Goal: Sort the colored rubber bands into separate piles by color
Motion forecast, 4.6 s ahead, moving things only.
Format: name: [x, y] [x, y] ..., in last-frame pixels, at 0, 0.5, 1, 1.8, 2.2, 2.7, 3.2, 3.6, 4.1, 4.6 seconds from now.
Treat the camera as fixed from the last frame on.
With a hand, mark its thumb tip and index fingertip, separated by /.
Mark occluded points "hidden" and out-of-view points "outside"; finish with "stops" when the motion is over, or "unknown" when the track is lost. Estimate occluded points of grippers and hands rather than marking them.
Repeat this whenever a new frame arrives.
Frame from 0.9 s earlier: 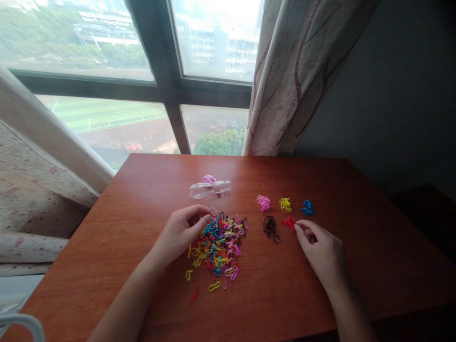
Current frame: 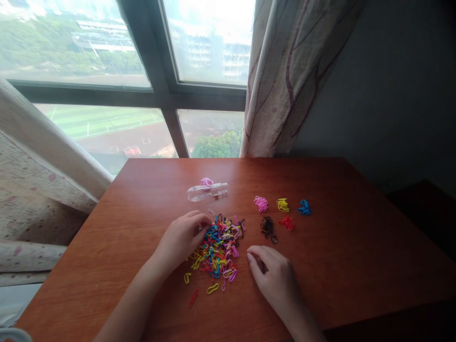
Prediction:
blue rubber band: hidden hidden [213, 230] [221, 232] [226, 235] [237, 233] [307, 207] hidden hidden hidden
left hand: [208, 227]/[211, 228] [213, 234]/[217, 230] [212, 230]/[215, 228] [217, 233]/[222, 232] [218, 237]/[225, 235] [219, 236]/[225, 235] [212, 227]/[215, 227] [201, 228]/[206, 226] [190, 243]/[194, 244] [181, 249]/[188, 252]
right hand: [252, 254]/[247, 257] [253, 255]/[247, 257] [253, 255]/[247, 257] [241, 248]/[235, 247] [232, 238]/[226, 242] [243, 235]/[238, 237] [311, 206]/[310, 207] [304, 222]/[300, 219] [263, 250]/[255, 250] [263, 250]/[255, 251]

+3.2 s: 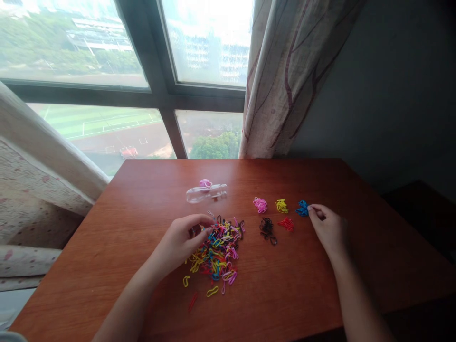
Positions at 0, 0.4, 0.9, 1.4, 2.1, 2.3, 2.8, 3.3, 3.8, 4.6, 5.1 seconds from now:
yellow rubber band: hidden hidden hidden [187, 253] [235, 227] [269, 208] [285, 209] stops
left hand: [212, 229]/[215, 228] [200, 230]/[206, 228] [189, 245]/[193, 246] [180, 252]/[187, 255] [228, 226]/[232, 230] [263, 206]/[267, 208] [284, 201]/[287, 200] [227, 223]/[232, 225] [213, 264]/[220, 265] [217, 265]/[221, 269] [210, 255]/[210, 262]
right hand: [310, 207]/[309, 208] [303, 223]/[299, 220] [263, 251]/[255, 252] stops

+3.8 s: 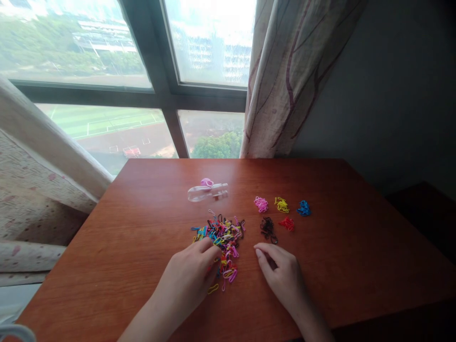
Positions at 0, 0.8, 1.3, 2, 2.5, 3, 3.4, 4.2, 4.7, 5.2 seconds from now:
blue rubber band: hidden hidden [213, 251] [217, 253] [224, 255] [274, 230] [307, 212] hidden hidden hidden
yellow rubber band: hidden hidden [214, 253] [218, 254] [220, 255] [222, 255] [223, 252] [285, 208] [284, 212] [284, 212]
left hand: [214, 262]/[220, 263] [217, 263]/[221, 267] [211, 253]/[210, 259] [222, 255]/[216, 257] [224, 253]/[219, 257] [225, 254]/[219, 260] [226, 251]/[221, 259] [279, 203]/[283, 204] [251, 211]/[254, 213] [208, 242]/[212, 244]
right hand: [261, 251]/[254, 252] [261, 251]/[254, 252] [261, 251]/[254, 252] [239, 264]/[231, 262] [227, 260]/[222, 265] [275, 238]/[270, 237] [312, 211]/[310, 214] [299, 229]/[294, 233] [298, 230]/[294, 233] [294, 227]/[295, 223]

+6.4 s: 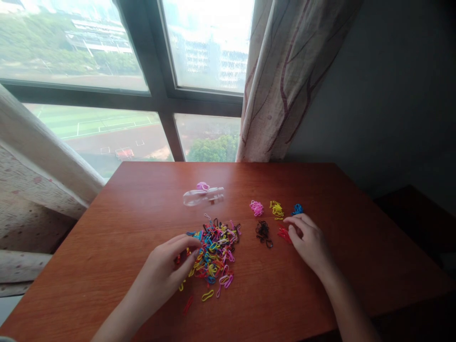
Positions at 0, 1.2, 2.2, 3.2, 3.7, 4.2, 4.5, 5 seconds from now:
left hand: [199, 252]/[202, 255] [191, 254]/[194, 254] [203, 237]/[209, 235] [208, 239]/[208, 242] [209, 240]/[210, 244] [206, 242]/[213, 241] [208, 242]/[213, 242] [213, 247]/[219, 250]
right hand: [290, 226]/[283, 224] [286, 225]/[279, 226] [244, 255]/[234, 256] [244, 255]/[233, 256] [243, 254]/[233, 257] [243, 255]/[233, 256] [243, 255]/[233, 256] [237, 253]/[229, 249]

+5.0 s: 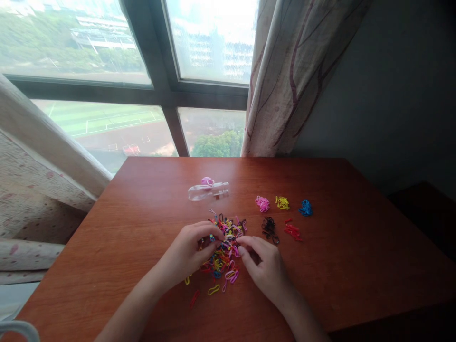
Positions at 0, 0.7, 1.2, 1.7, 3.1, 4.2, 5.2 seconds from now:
black rubber band: [222, 240] [231, 247] [229, 243] [265, 223] hidden hidden hidden
pink rubber band: [223, 242] [235, 250] [241, 245] [248, 256] [265, 204] hidden hidden
left hand: [218, 242]/[224, 245] [223, 250]/[231, 254] [220, 248]/[230, 252] [257, 227]/[265, 228] [207, 232]/[212, 231] [215, 230]/[217, 232] [219, 240]/[222, 242]
right hand: [242, 248]/[235, 244] [241, 251]/[235, 253] [246, 246]/[242, 251] [256, 260]/[249, 264] [271, 209]/[265, 207] [250, 250]/[243, 252] [242, 252]/[237, 252]

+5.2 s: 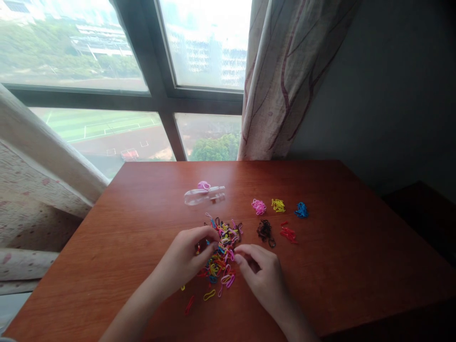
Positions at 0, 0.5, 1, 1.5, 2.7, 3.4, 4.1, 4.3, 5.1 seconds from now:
blue rubber band: [222, 250] [247, 244] [308, 209] [305, 211] hidden hidden hidden hidden hidden
black rubber band: hidden hidden hidden hidden [201, 231] [228, 241] [265, 227] [267, 225] hidden
left hand: [215, 244]/[219, 246] [214, 244]/[219, 244] [207, 239]/[213, 239] [191, 244]/[194, 245] [199, 234]/[198, 235] [228, 242]/[225, 249] [259, 232]/[263, 234] [259, 229]/[264, 229] [212, 230]/[214, 230]
right hand: [238, 256]/[233, 256] [254, 248]/[249, 252] [312, 211]/[311, 212] [313, 212]/[311, 210] [254, 259]/[246, 262] [253, 259]/[246, 254] [249, 271]/[240, 270] [250, 269]/[239, 268] [235, 248]/[228, 244]

